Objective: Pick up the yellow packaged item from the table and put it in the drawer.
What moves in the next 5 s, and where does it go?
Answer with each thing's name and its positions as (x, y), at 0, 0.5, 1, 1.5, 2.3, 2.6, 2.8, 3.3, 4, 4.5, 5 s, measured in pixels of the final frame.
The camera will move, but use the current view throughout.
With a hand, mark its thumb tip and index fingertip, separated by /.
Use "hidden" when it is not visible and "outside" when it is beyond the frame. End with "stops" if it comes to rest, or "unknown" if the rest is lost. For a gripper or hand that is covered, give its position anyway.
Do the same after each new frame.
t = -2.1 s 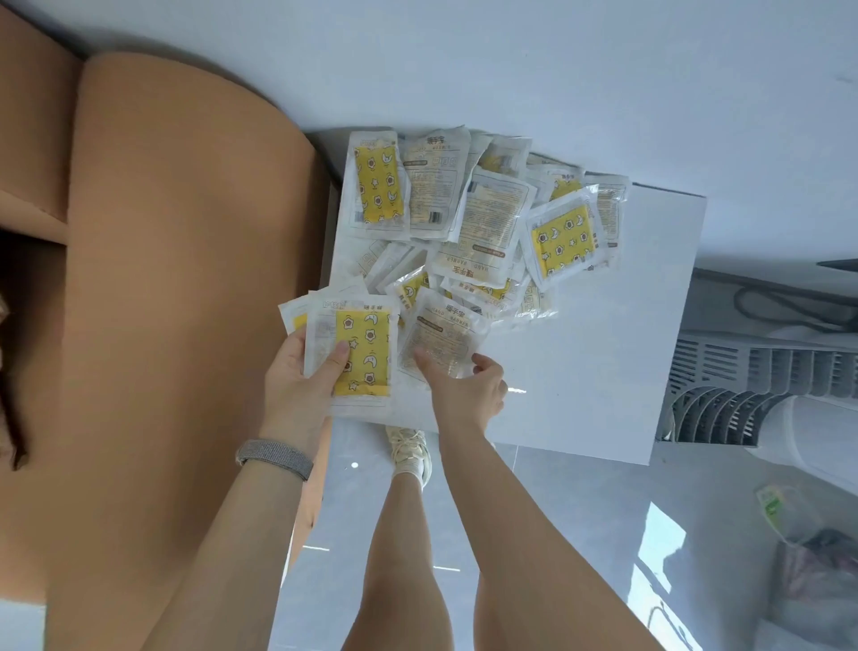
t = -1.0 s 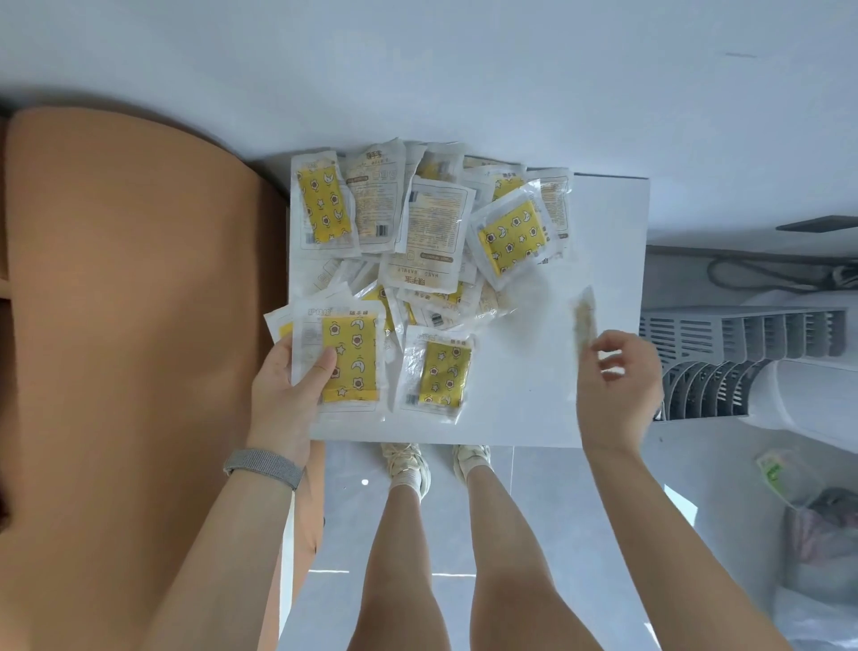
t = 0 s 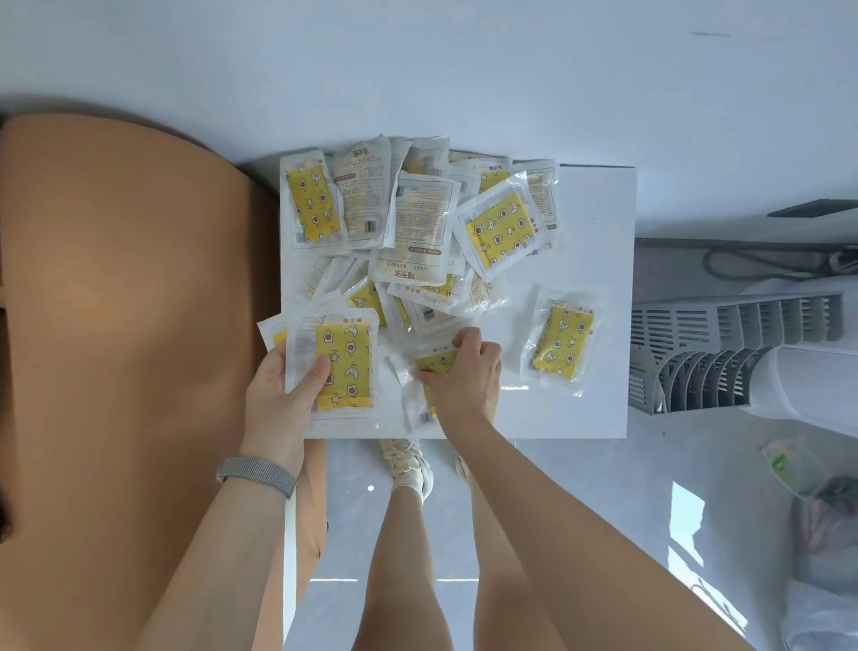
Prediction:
bunch of yellow packets: (335, 362) (354, 356) (365, 344) (329, 384) hidden hidden hidden hidden outside outside outside
yellow packet in clear wrapper: (562, 341) (562, 341) (553, 336) (592, 410) hidden hidden hidden hidden hidden outside outside
yellow packet in clear wrapper: (434, 376) (577, 343) (573, 339) (611, 361) hidden hidden hidden hidden hidden outside outside
left hand: (327, 356)/(317, 335) (348, 348)/(340, 328) (357, 339)/(348, 319) (312, 382)/(294, 347) unknown
right hand: (423, 369)/(454, 344) (560, 332)/(582, 324) (548, 325)/(592, 328) (571, 329)/(566, 314) unknown

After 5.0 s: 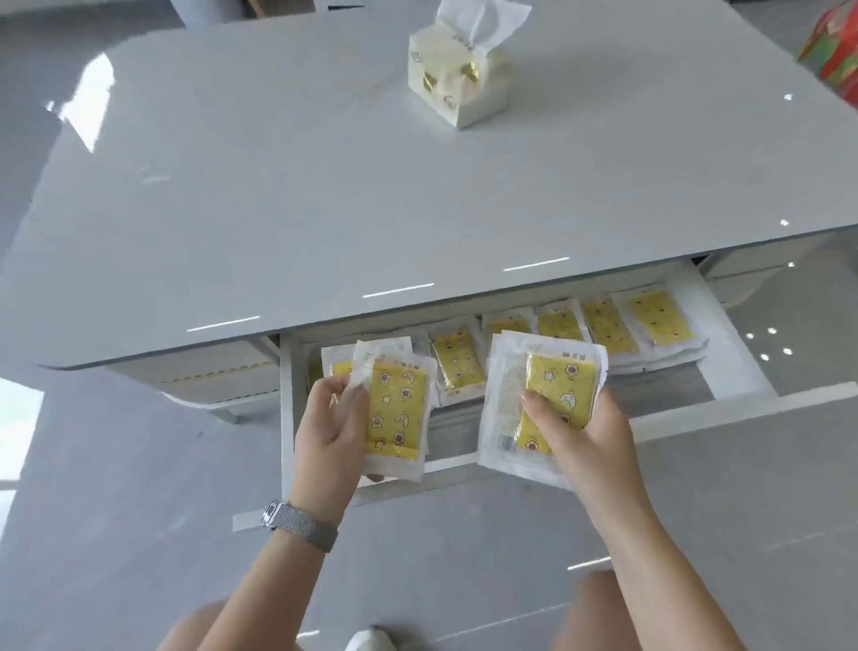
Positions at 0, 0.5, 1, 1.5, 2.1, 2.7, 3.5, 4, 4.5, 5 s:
bunch of yellow packets: (389, 409) (362, 377) (374, 390) (395, 390) (389, 379) (393, 386) (354, 431) (349, 426) (346, 428) (345, 438)
yellow packet in clear wrapper: (554, 405) (510, 383) (425, 379) (412, 385) (394, 375) (399, 383) (355, 430) (350, 425) (347, 427) (347, 438)
left hand: (360, 385)/(362, 390) (328, 365)/(330, 363) (350, 378)/(333, 365) (378, 379)/(385, 370) (376, 387)/(374, 360) (292, 463)/(259, 505) (306, 453)/(301, 471) (303, 448)/(299, 473) (312, 445)/(306, 466) (340, 442)/(339, 447)
right hand: (524, 399)/(537, 386) (486, 377)/(515, 386) (408, 360)/(413, 368) (396, 361)/(396, 361) (388, 360)/(379, 353) (380, 379)/(382, 385) (327, 429)/(348, 431) (352, 471)/(374, 440) (348, 481)/(370, 466) (453, 405)/(453, 406)

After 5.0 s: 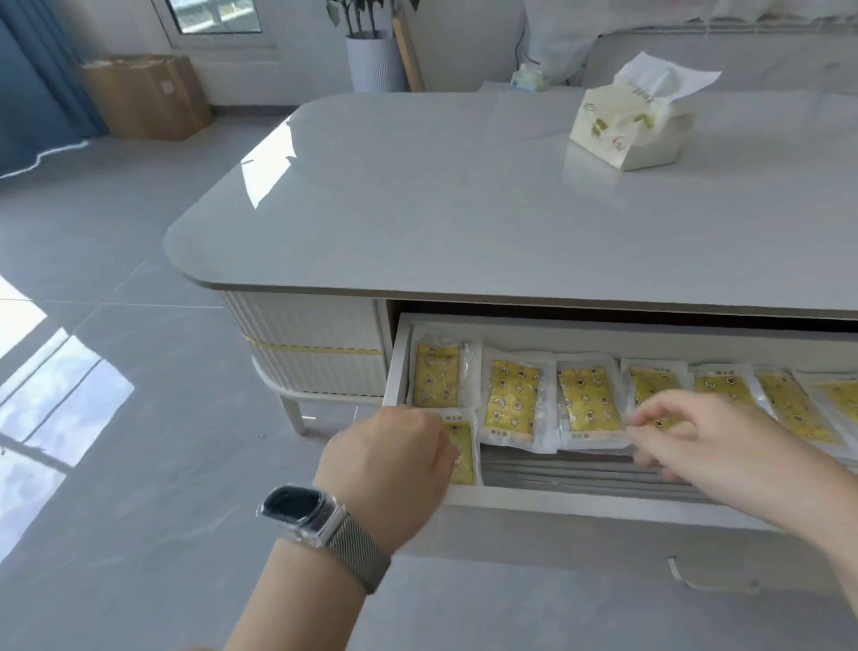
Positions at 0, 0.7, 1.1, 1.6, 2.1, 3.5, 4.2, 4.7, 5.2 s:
left hand: (460, 428)/(448, 443) (534, 494)/(533, 431) (434, 279)/(429, 272) unknown
right hand: (611, 421)/(610, 423) (695, 449)/(675, 440) (778, 390)/(744, 356) unknown

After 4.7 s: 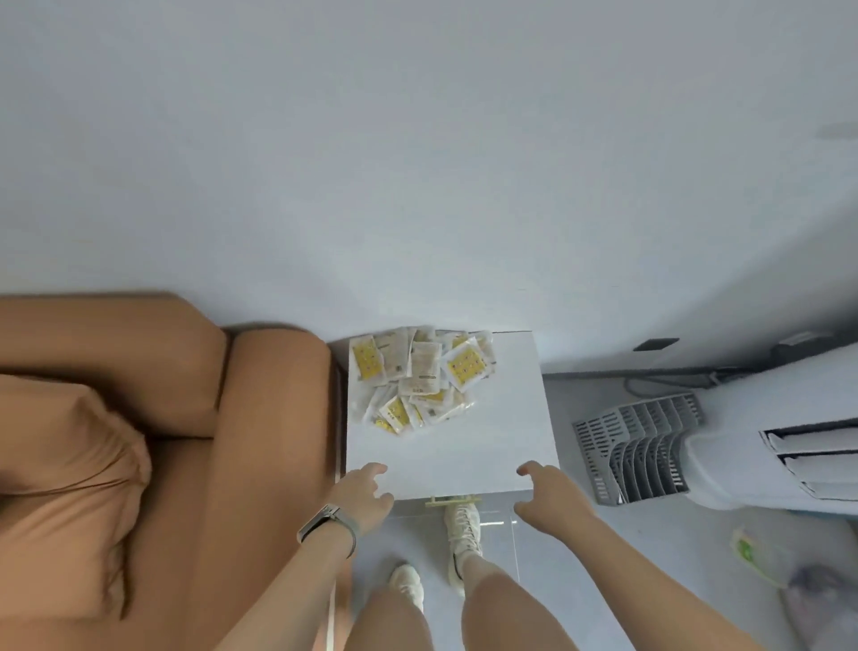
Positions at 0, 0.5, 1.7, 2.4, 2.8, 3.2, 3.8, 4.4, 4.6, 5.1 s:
yellow packet in clear wrapper: (465, 364) (465, 364) (473, 372) (439, 398) (414, 400) (410, 401) (413, 401) (399, 403) hidden hidden
yellow packet in clear wrapper: (456, 341) (456, 341) (456, 341) (456, 341) (456, 341) (453, 344) (470, 346) (389, 370) (352, 382) (295, 401)
left hand: (386, 490)/(386, 463) (396, 452)/(403, 434) (419, 424)/(430, 415) (441, 388)/(444, 389) (422, 394)/(420, 386) (418, 394)/(413, 387) (420, 399)/(396, 377) (400, 373)/(402, 382) (357, 383)/(362, 392) (298, 402)/(299, 403)
right hand: (522, 500)/(518, 465) (500, 452)/(494, 432) (470, 383)/(476, 360) (438, 389)/(437, 388) (459, 348)/(477, 347) (442, 347)/(467, 353) (476, 351)/(481, 350) (393, 386)/(401, 393) (367, 366)/(375, 361) (350, 360)/(377, 332)

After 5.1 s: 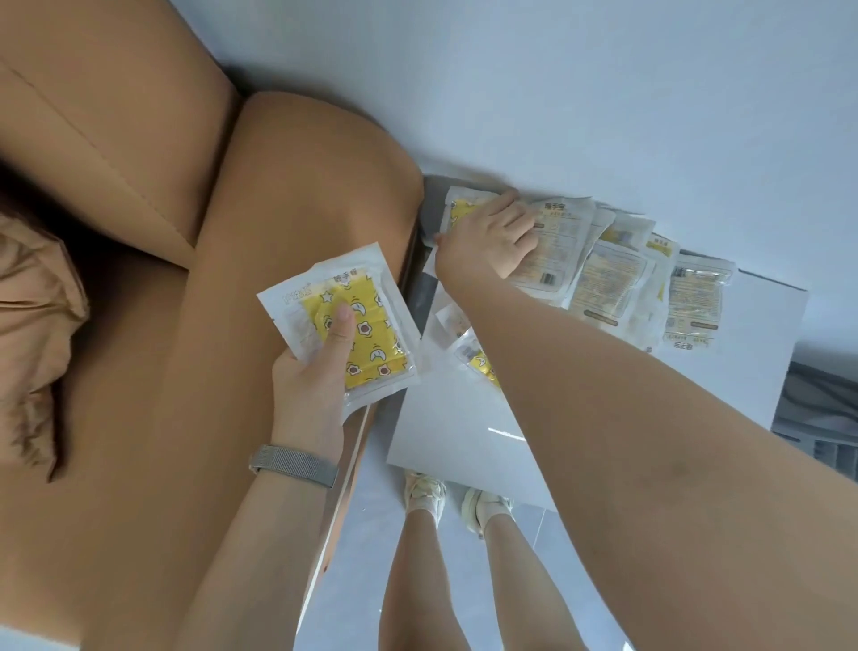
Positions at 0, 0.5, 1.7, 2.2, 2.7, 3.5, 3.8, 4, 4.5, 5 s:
yellow packet in clear wrapper: (353, 329) (361, 319) (426, 339) (560, 350) outside hidden hidden hidden hidden hidden
small stack of yellow packets: (465, 221) (467, 229) (539, 245) (755, 421) (721, 453) hidden hidden hidden hidden hidden
left hand: (353, 304)/(354, 303) (363, 293)/(363, 289) (415, 316)/(411, 302) (517, 321)/(513, 309) (757, 411)/(713, 373) unknown
right hand: (453, 227)/(523, 190) (452, 252)/(504, 199) (524, 247)/(546, 272) (731, 410)/(757, 410) (820, 448)/(723, 409) unknown

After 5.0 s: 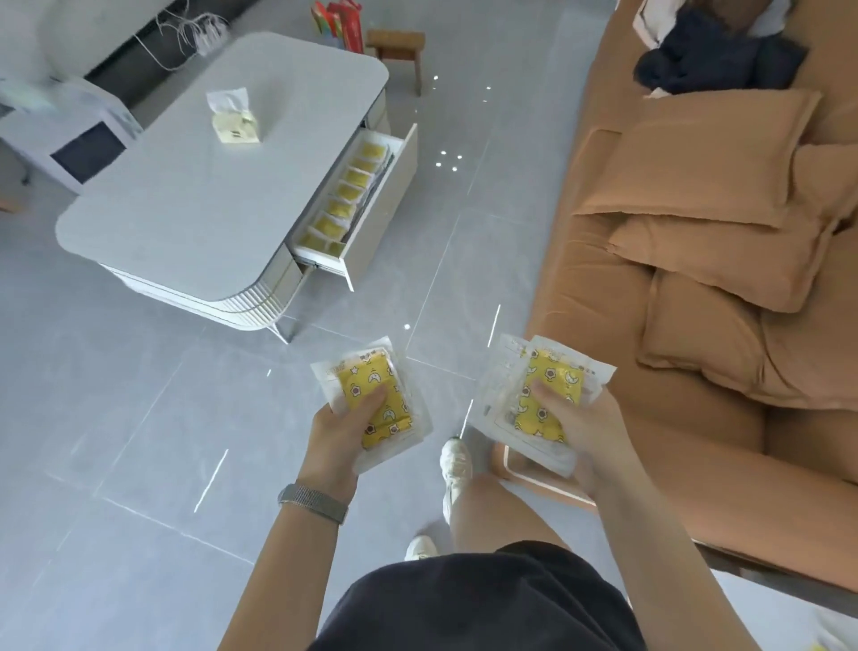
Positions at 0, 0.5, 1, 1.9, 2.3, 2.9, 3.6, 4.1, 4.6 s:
yellow packet in clear wrapper: (373, 399) (408, 198) (374, 111) (357, 148) (332, 205) (333, 215) (342, 206) (342, 208) (342, 201)
small stack of yellow packets: (546, 397) (538, 202) (468, 91) (402, 112) (358, 177) (344, 195) (345, 199) (342, 205) (342, 198)
left hand: (383, 390)/(389, 386) (416, 191)/(417, 188) (380, 102)/(380, 104) (358, 140)/(343, 147) (331, 199)/(325, 205) (332, 207)/(330, 211) (334, 187)/(326, 205) (331, 200)/(330, 205) (331, 193)/(334, 193)
right hand: (532, 382)/(534, 366) (524, 190)/(524, 184) (453, 84)/(455, 84) (393, 113)/(393, 92) (351, 177)/(348, 171) (337, 186)/(333, 194) stops

